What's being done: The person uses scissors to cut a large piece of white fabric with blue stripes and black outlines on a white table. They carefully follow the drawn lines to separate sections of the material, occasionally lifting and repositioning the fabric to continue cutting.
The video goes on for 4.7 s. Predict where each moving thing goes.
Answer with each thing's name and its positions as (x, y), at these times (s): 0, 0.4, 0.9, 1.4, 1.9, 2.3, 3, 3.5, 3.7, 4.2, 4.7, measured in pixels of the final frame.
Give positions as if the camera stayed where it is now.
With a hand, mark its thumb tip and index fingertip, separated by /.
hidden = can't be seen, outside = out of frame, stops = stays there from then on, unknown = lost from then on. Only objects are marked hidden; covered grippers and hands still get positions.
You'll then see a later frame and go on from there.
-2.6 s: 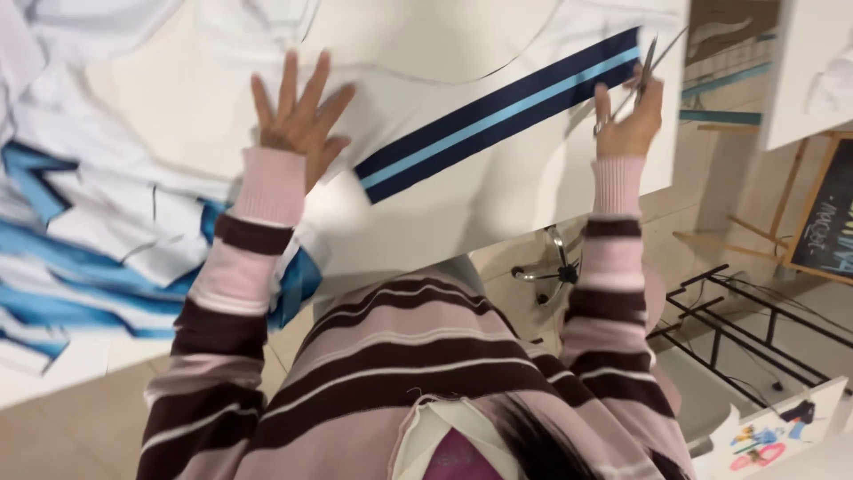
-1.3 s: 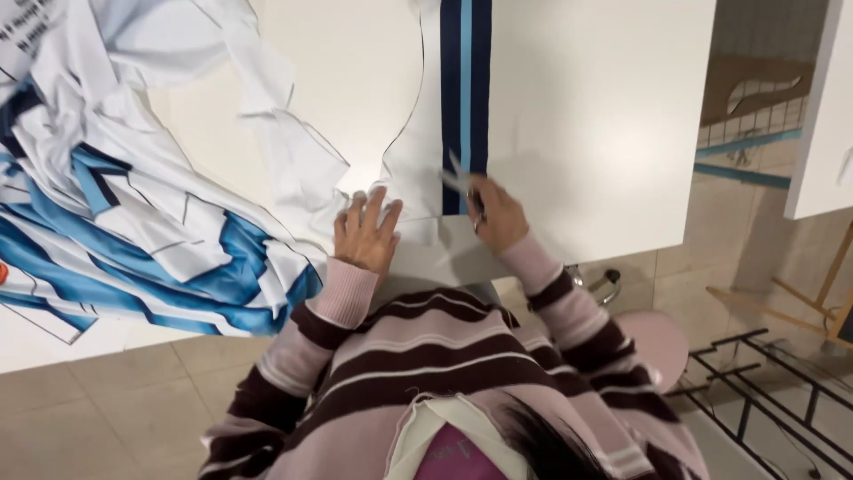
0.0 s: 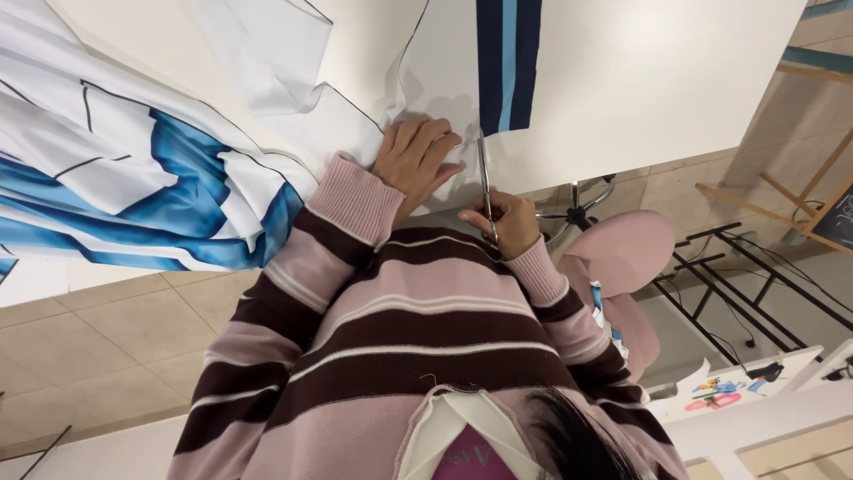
metal scissors: (485, 184) (488, 186) (485, 176) (490, 183) (487, 175) (486, 177) (488, 178) (489, 183) (489, 184) (494, 169) (497, 160)
left hand: (456, 169)/(454, 136) (456, 168)/(453, 136) (454, 169)/(452, 140) (459, 157)/(460, 141) (453, 167)/(463, 148) (451, 167)/(463, 150) (453, 172)/(463, 157) (456, 170)/(464, 156) (453, 169)/(463, 156) (453, 175)/(469, 158) (455, 170)/(471, 157)
right hand: (459, 215)/(476, 215) (462, 214)/(476, 216) (459, 205)/(472, 207) (465, 211)/(476, 213) (463, 203)/(472, 211) (465, 205)/(473, 210) (467, 205)/(478, 212) (466, 211)/(478, 220) (468, 213)/(480, 221) (472, 200)/(484, 210) (474, 196)/(485, 204)

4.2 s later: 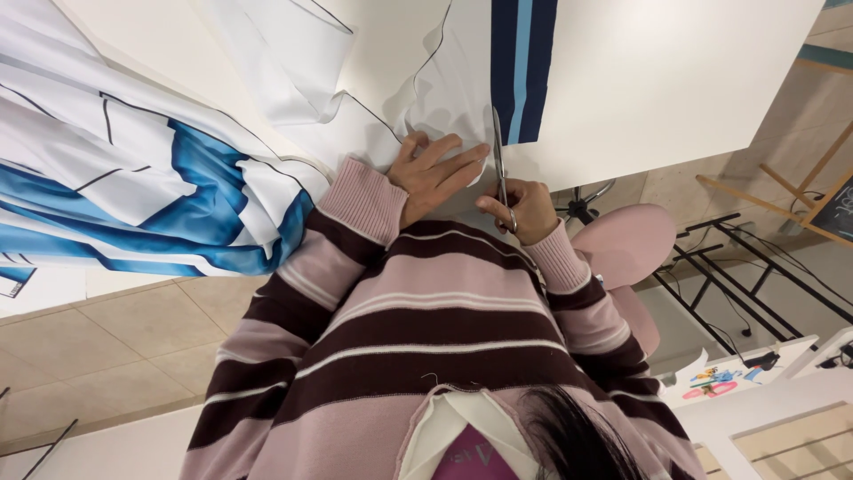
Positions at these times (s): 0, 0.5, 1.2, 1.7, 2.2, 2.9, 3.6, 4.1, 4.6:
metal scissors: (500, 168) (503, 160) (504, 151) (507, 147) (511, 152) (512, 136) (516, 122) (518, 111) (524, 113)
white fabric with blue stripes and black outlines: (460, 88) (463, 83) (464, 81) (468, 83) (472, 81) (474, 78) (480, 68) (483, 65) (488, 63)
right hand: (477, 201)/(489, 209) (479, 196)/(491, 204) (480, 185)/(491, 195) (482, 182)/(491, 188) (486, 186)/(500, 196) (489, 171)/(498, 181) (494, 159)/(505, 170) (495, 147)/(505, 160) (497, 151)/(510, 158)

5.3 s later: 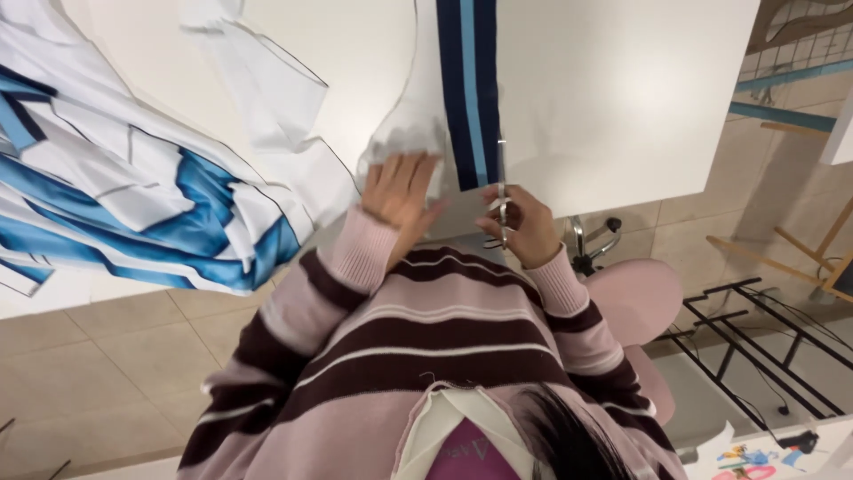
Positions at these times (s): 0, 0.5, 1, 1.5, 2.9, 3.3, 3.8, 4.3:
metal scissors: (503, 193) (455, 165) (459, 128) (461, 127) (463, 115) (462, 101) (462, 90) (462, 85)
white fabric with blue stripes and black outlines: (425, 107) (420, 83) (430, 62) (430, 64) (429, 56) (430, 55) (431, 51) (432, 47)
left hand: (436, 198)/(428, 156) (413, 160)/(416, 149) (419, 151)/(421, 137) (422, 152)/(422, 136) (425, 147)/(424, 134) stops
right hand: (478, 221)/(487, 198) (446, 196)/(448, 199) (437, 153)/(449, 166) (436, 155)/(451, 168) (441, 144)/(458, 164) (439, 129)/(454, 149) (439, 119)/(454, 142) (437, 114)/(451, 135)

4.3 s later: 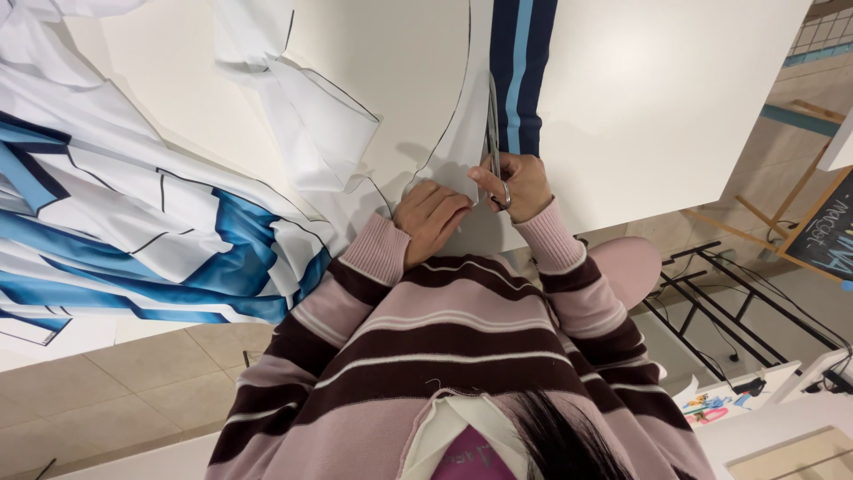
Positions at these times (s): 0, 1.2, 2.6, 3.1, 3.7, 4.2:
metal scissors: (494, 140) (492, 127) (498, 101) (550, 168) (574, 215) (539, 230)
white fabric with blue stripes and black outlines: (471, 115) (470, 112) (478, 105) (478, 104) (513, 65) (492, 61)
left hand: (464, 211)/(465, 202) (466, 212)/(467, 205) (470, 213)/(471, 206) (430, 200)/(424, 167) outside (505, 180)/(490, 133)
right hand: (470, 170)/(483, 187) (467, 152)/(479, 175) (469, 127)/(485, 153) (512, 193)/(530, 178) (544, 232)/(557, 226) (522, 250)/(529, 246)

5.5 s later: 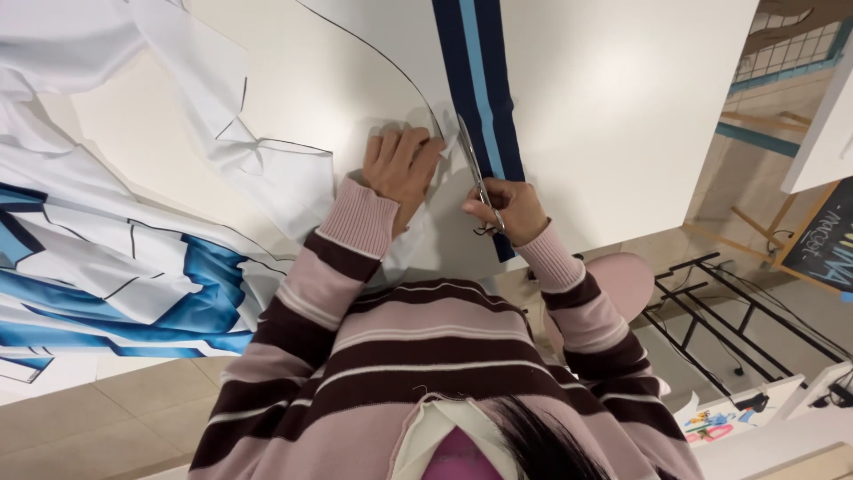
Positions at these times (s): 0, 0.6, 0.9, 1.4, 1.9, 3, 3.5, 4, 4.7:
metal scissors: (477, 176) (478, 170) (477, 161) (480, 151) (478, 138) (482, 125) (482, 124) (479, 107) (477, 96)
white fabric with blue stripes and black outlines: (426, 60) (426, 58) (425, 55) (427, 53) (428, 53) (428, 42) (428, 40) (429, 37) (428, 31)
left hand: (427, 158)/(435, 139) (427, 161)/(437, 139) (429, 163)/(437, 142) (430, 166)/(437, 145) (435, 168)/(439, 147) (439, 173)/(440, 151) (439, 172)/(440, 150) (439, 173)/(442, 153) (439, 173)/(444, 156)
right hand: (465, 205)/(471, 208) (458, 201)/(473, 208) (460, 192)/(472, 203) (457, 186)/(473, 195) (456, 173)/(471, 184) (458, 159)/(474, 171) (460, 158)/(477, 171) (456, 145)/(473, 160) (450, 129)/(468, 147)

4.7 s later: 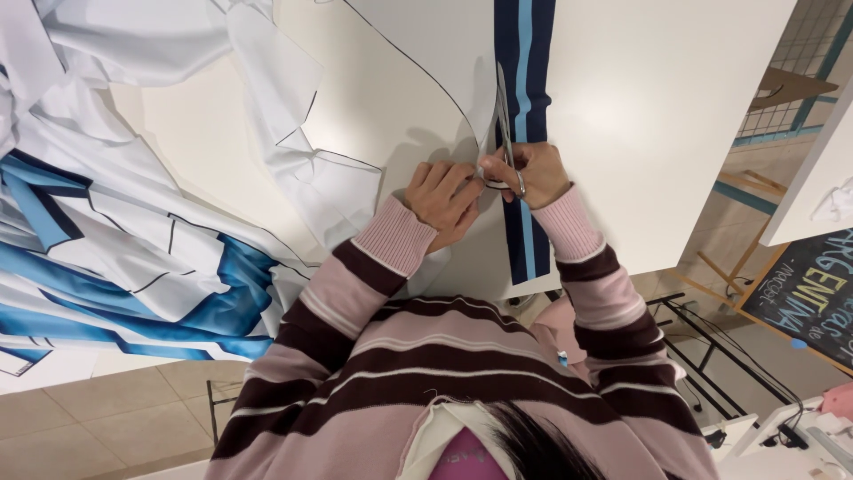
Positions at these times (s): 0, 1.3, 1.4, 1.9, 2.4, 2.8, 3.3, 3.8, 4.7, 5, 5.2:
metal scissors: (507, 133) (504, 108) (504, 110) (506, 95) (506, 93) (508, 78) (511, 68) (513, 64) (517, 41) (516, 30) (517, 32)
white fabric with blue stripes and black outlines: (472, 73) (468, 60) (468, 59) (468, 54) (468, 56) (469, 56) (469, 56) (469, 53) stops
right hand: (480, 161)/(493, 178) (476, 139)/(491, 159) (476, 141)/(493, 160) (476, 124)/(490, 150) (476, 125)/(492, 148) (477, 109)/(492, 135) (479, 97)/(493, 126) (478, 96)/(498, 122) (483, 72)/(502, 105) (481, 59)/(500, 97) (482, 63)/(504, 97)

